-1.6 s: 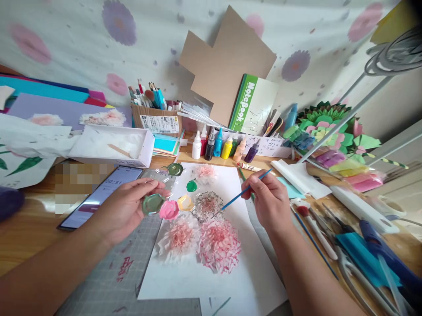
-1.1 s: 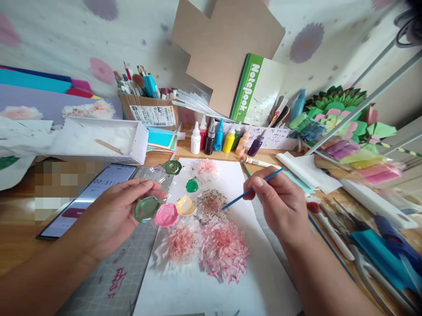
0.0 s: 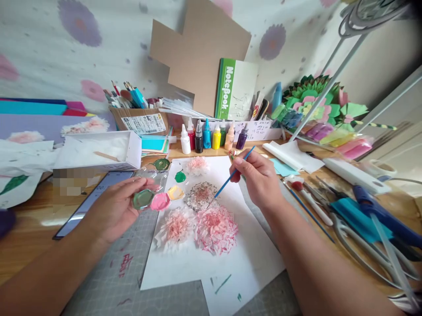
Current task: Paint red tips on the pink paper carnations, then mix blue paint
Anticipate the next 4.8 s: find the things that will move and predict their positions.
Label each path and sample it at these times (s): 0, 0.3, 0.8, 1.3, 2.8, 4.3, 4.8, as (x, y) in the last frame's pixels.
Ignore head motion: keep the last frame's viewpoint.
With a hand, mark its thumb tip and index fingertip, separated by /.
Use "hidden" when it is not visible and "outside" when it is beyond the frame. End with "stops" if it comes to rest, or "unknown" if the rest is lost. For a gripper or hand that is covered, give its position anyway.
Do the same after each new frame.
thin blue paintbrush: (231, 177) (231, 174) (229, 173) (227, 176) (221, 171) (231, 177) (229, 177)
clear plastic paint palette: (158, 183) (161, 186) (161, 186) (161, 186) (169, 202) (163, 192) (163, 192)
left hand: (151, 180)/(150, 181) (152, 180)/(152, 182) (152, 181)/(154, 183) (152, 183)/(154, 183) (160, 186)/(161, 196) (155, 181)/(156, 186) (155, 182)/(156, 185)
right hand: (231, 160)/(234, 170) (228, 161)/(232, 173) (224, 161)/(230, 175) (224, 163)/(229, 178) (219, 170)/(217, 171) (221, 170)/(234, 177) (222, 168)/(234, 178)

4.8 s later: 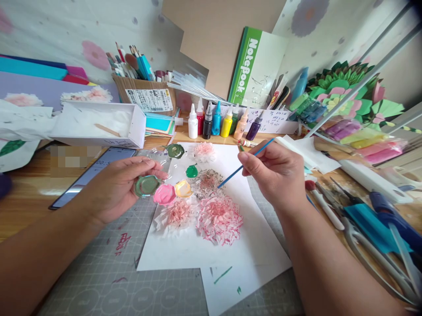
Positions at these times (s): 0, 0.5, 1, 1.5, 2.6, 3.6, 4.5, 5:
thin blue paintbrush: (244, 164) (248, 166) (245, 165) (245, 165) (253, 164) (252, 162) (253, 160) (243, 157)
clear plastic paint palette: (166, 174) (167, 174) (166, 174) (166, 174) (165, 174) (164, 176) (170, 187) (175, 196)
right hand: (238, 152)/(249, 167) (237, 153)/(249, 168) (239, 153)/(252, 170) (239, 155)/(251, 171) (249, 148)/(263, 166) (249, 148)/(261, 164) (250, 149)/(259, 163) (241, 157)/(240, 158)

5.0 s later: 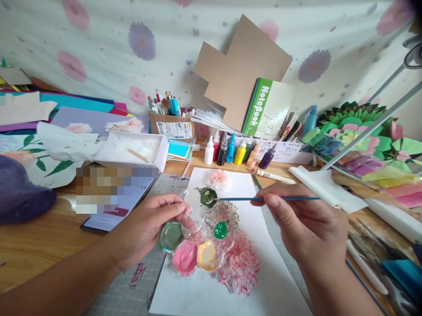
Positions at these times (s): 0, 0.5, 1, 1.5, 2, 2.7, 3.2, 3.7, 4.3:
thin blue paintbrush: (265, 199) (291, 189) (277, 203) (273, 204) (280, 199) (272, 197) (270, 199) (272, 199) (276, 197)
clear plastic paint palette: (195, 228) (191, 216) (188, 208) stops
left hand: (191, 202)/(187, 216) (187, 198)/(184, 206) (187, 194)/(182, 197) stops
right hand: (263, 198)/(263, 200) (307, 180)/(305, 187) (270, 190)/(283, 207) (266, 192)/(278, 208) (271, 188)/(279, 202) (266, 186)/(274, 200) (267, 186)/(277, 203) (267, 186)/(279, 204) (271, 184)/(280, 201)

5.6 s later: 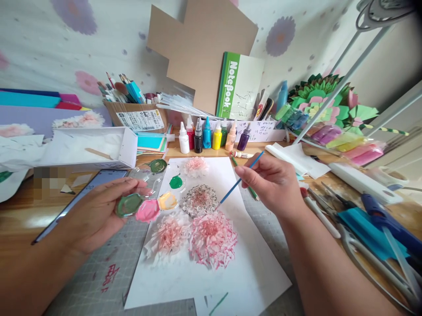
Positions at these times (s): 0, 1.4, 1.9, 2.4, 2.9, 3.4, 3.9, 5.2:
thin blue paintbrush: (239, 181) (217, 186) (220, 184) (225, 185) (223, 188) (223, 188) (224, 188) (227, 186)
left hand: (146, 178)/(143, 182) (135, 178)/(136, 183) (137, 177)/(138, 183) (135, 177)/(136, 182) (135, 179)/(138, 184) (136, 178)/(139, 185) (138, 179)/(141, 186) (140, 178)/(142, 184)
right hand: (233, 168)/(245, 183) (214, 186)/(213, 191) (216, 181)/(218, 187) (222, 179)/(223, 184) (219, 184)/(219, 191) (218, 186)/(219, 194) (220, 185)/(220, 192) (224, 181)/(225, 188)

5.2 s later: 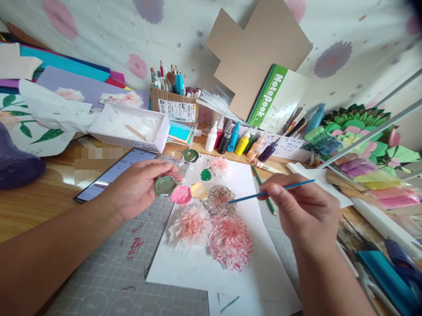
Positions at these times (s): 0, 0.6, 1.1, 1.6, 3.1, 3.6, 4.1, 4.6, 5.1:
thin blue paintbrush: (269, 193) (330, 160) (392, 223) hidden hidden hidden outside outside hidden
clear plastic paint palette: (183, 176) (184, 172) (179, 167) (184, 178) (307, 225) stops
white sheet with pink paper carnations: (214, 220) (214, 220) (214, 220) (214, 220) (214, 220) (209, 216) (210, 215) (223, 226) (201, 217)
left hand: (177, 164)/(178, 169) (179, 163)/(175, 165) (173, 160)/(170, 161) (175, 165)/(174, 169) (202, 151)/(200, 145) (202, 160)/(203, 155) (204, 159)/(204, 153) (193, 148)/(188, 148) (106, 161)/(111, 163)
right hand: (266, 188)/(266, 194) (347, 155)/(336, 156) (364, 226)/(352, 212) unknown

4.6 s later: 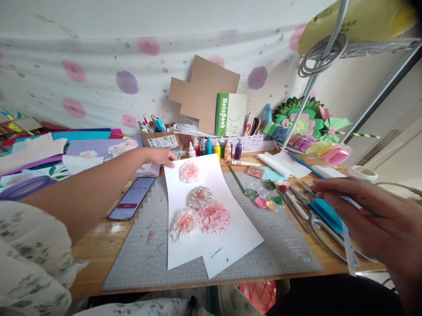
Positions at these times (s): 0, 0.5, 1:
thin blue paintbrush: (326, 182) (334, 191) (331, 194)
white sheet with pink paper carnations: (200, 207) (178, 200) (164, 214)
left hand: (178, 166)/(176, 166) (123, 187)/(127, 187) (161, 259)/(151, 236)

